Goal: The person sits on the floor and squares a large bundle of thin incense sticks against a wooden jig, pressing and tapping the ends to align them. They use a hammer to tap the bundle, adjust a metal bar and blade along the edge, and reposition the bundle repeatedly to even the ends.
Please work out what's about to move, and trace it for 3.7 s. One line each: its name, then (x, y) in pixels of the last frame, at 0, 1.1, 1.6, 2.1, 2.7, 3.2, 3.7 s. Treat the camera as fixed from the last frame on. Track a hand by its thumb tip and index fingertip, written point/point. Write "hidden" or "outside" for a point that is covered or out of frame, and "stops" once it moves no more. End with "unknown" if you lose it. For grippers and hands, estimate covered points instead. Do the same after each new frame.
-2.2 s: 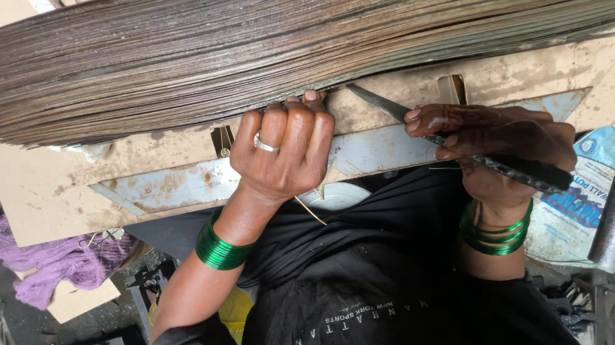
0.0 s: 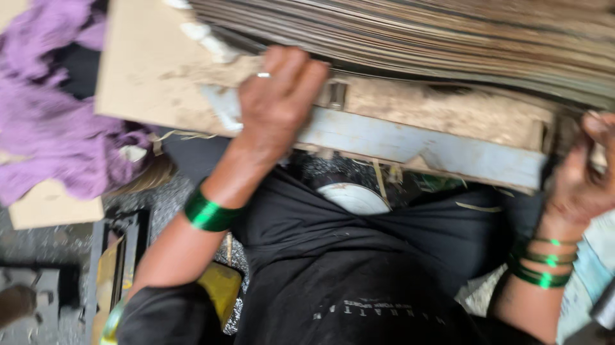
notched grey metal strip with pointed ends: (413, 144) (413, 144) (413, 144) (413, 144) (414, 146) (423, 153) (406, 157)
notched grey metal strip with pointed ends: (423, 80) (425, 134) (423, 140) hidden hidden hidden hidden
left hand: (313, 79)/(317, 68) (275, 93)/(285, 102) (277, 106)/(286, 107) (315, 90)/(329, 82) (394, 169)/(394, 129) (402, 168)/(410, 121) (363, 160)/(372, 143)
right hand: (584, 135)/(590, 119) (561, 173)/(564, 180) (554, 180)/(557, 190) (563, 146)/(560, 134) (421, 176)/(445, 133) (426, 170)/(459, 137) (423, 176)/(424, 155)

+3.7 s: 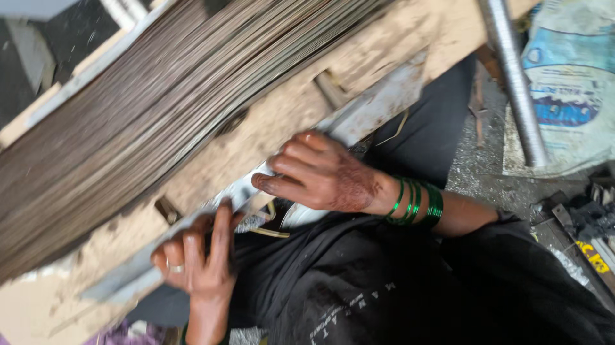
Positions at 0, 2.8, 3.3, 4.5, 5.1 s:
knife with black wrapped handle: hidden hidden hidden outside (327, 72)
notched grey metal strip with pointed ends: (258, 182) (213, 126) (225, 117) (209, 118) (213, 123)
left hand: (236, 211)/(222, 200) (203, 137)/(199, 136) (200, 139)/(198, 142) (197, 131)/(190, 124) (190, 132)/(189, 133)

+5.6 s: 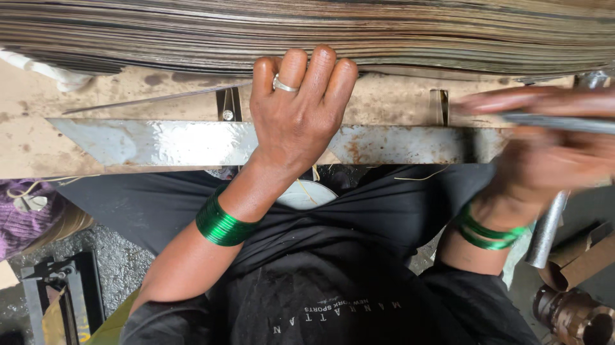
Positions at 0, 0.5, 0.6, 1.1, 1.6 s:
notched grey metal strip with pointed ends: (351, 70) (335, 72) (328, 72) (329, 77) (331, 90)
left hand: (328, 71)/(333, 76) (213, 90)/(218, 75) (186, 95)/(193, 84) (163, 117)/(179, 108) (161, 118)/(169, 114)

